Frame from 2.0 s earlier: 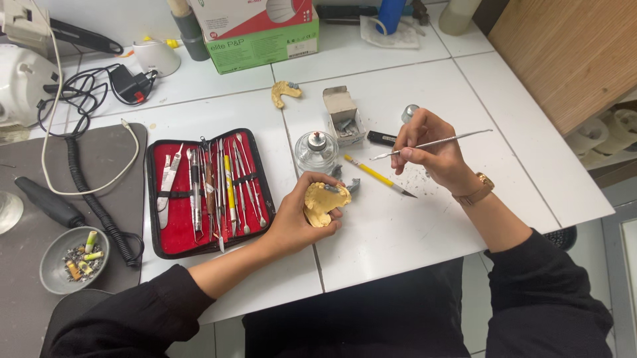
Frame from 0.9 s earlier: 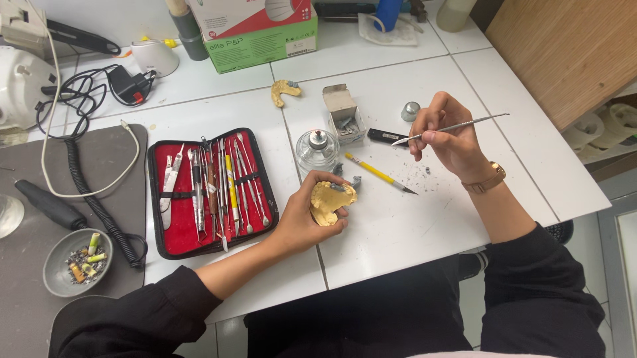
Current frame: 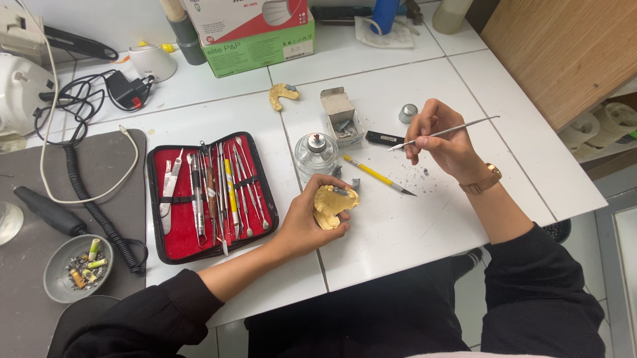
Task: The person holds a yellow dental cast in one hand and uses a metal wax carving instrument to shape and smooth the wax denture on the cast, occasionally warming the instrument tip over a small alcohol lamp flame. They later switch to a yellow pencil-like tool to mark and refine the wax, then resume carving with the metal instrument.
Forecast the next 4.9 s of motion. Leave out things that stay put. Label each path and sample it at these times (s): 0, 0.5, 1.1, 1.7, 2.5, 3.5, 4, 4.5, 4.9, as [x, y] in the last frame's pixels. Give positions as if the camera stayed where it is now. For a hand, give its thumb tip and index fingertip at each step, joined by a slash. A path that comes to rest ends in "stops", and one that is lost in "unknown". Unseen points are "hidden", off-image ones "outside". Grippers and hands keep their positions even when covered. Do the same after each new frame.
yellow dental cast with palate and gray wax: [333, 205] [333, 205] [335, 200] [331, 197] [325, 210] [378, 224] [380, 212] [377, 213] [375, 208]
metal wax carving instrument: [444, 132] [422, 140] [407, 139] [390, 151] [388, 146] [574, 142] [605, 145] hidden hidden
left hand: [346, 224]/[342, 189] [347, 225]/[343, 187] [351, 220]/[345, 182] [345, 219]/[340, 180] [336, 243]/[339, 200] [397, 254]/[389, 211] [399, 243]/[394, 201] [393, 246]/[392, 205] [389, 241]/[389, 202]
right hand: [418, 139]/[430, 131] [396, 147]/[407, 139] [400, 134]/[393, 132] [383, 150]/[393, 145] [382, 146]/[390, 142] [586, 131]/[556, 144] outside/[625, 147] outside outside

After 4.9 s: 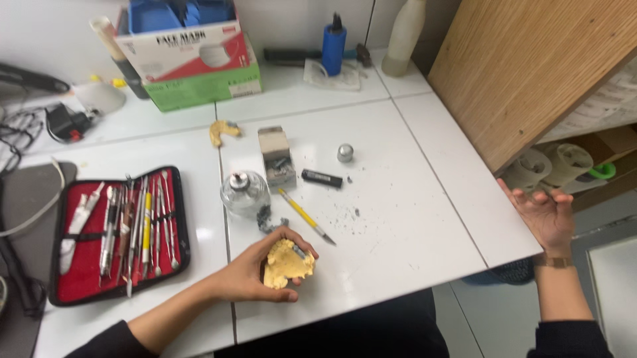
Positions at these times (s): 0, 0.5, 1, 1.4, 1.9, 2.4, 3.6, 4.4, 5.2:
yellow dental cast with palate and gray wax: [287, 263] [334, 270] [363, 257] [255, 297] [349, 256] [345, 255] [347, 257] stops
metal wax carving instrument: hidden hidden hidden [510, 189] [512, 228] [404, 197] [393, 204] [391, 208] [390, 213]
left hand: [295, 301]/[305, 255] [349, 307]/[353, 258] [385, 289]/[380, 243] [302, 313]/[191, 209] [367, 283]/[362, 212] [362, 287]/[356, 236] [362, 287]/[355, 238] [362, 287]/[355, 241] [362, 290]/[354, 245]
right hand: [577, 190]/[560, 197] [575, 194]/[561, 201] [555, 194]/[533, 202] [543, 192]/[517, 197] [487, 235]/[486, 229] [386, 208]/[394, 197] [358, 217]/[383, 213] [365, 221]/[384, 213] [361, 226]/[382, 219]

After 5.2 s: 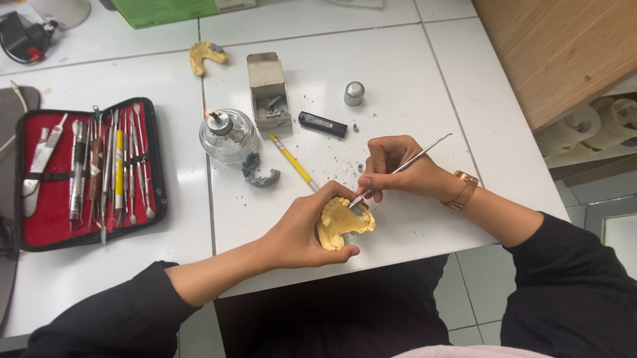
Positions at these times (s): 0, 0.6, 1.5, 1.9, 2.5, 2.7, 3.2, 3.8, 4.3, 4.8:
metal wax carving instrument: [400, 169] [401, 167] [403, 167] [409, 167] [414, 187] [413, 188] stops
left hand: [355, 254]/[352, 203] [353, 252]/[351, 197] [353, 251]/[351, 198] [355, 254]/[355, 202] [359, 258]/[346, 217] stops
right hand: [364, 181]/[390, 175] [364, 176]/[390, 170] [365, 172]/[388, 170] [370, 170]/[397, 171] [366, 190]/[395, 198] [365, 192]/[393, 201] [363, 192]/[389, 203] [363, 190]/[395, 197] [363, 196]/[391, 204] [364, 194]/[395, 202]

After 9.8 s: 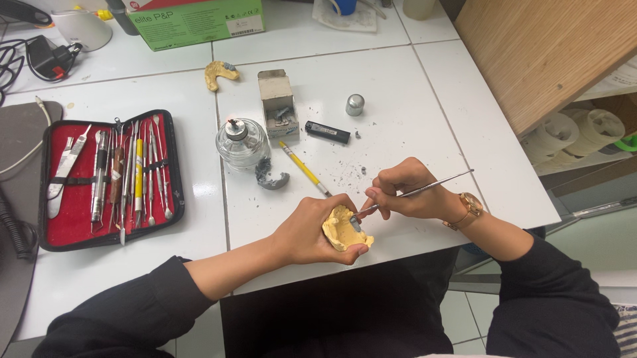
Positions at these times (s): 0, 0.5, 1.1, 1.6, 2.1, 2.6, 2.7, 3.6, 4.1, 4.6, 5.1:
right hand: [370, 195]/[402, 201] [370, 191]/[402, 196] [370, 196]/[396, 206] [369, 201]/[401, 208] [369, 203]/[401, 209] [369, 202]/[403, 210] [369, 206]/[401, 212] [368, 206]/[402, 209] [369, 205]/[400, 211] [366, 212]/[396, 211] [367, 212]/[393, 212]

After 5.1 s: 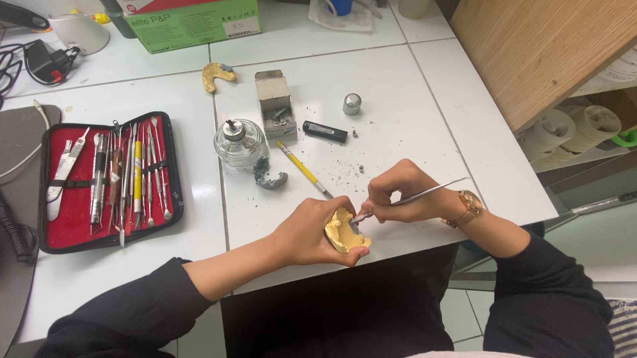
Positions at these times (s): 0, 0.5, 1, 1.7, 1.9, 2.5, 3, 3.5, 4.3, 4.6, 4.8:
metal wax carving instrument: [410, 199] [410, 202] [411, 198] [413, 196] [412, 203] [405, 270] [395, 269] stops
left hand: [363, 258]/[348, 224] [364, 258]/[347, 225] [362, 253]/[350, 224] [362, 254]/[352, 220] [362, 254]/[349, 218] [363, 267]/[350, 215] [364, 283]/[349, 220] stops
right hand: [365, 210]/[391, 210] [363, 212]/[391, 211] [366, 208]/[394, 208] [368, 205]/[397, 206] [369, 213]/[385, 210] [366, 242]/[377, 244] [361, 240]/[373, 244] stops

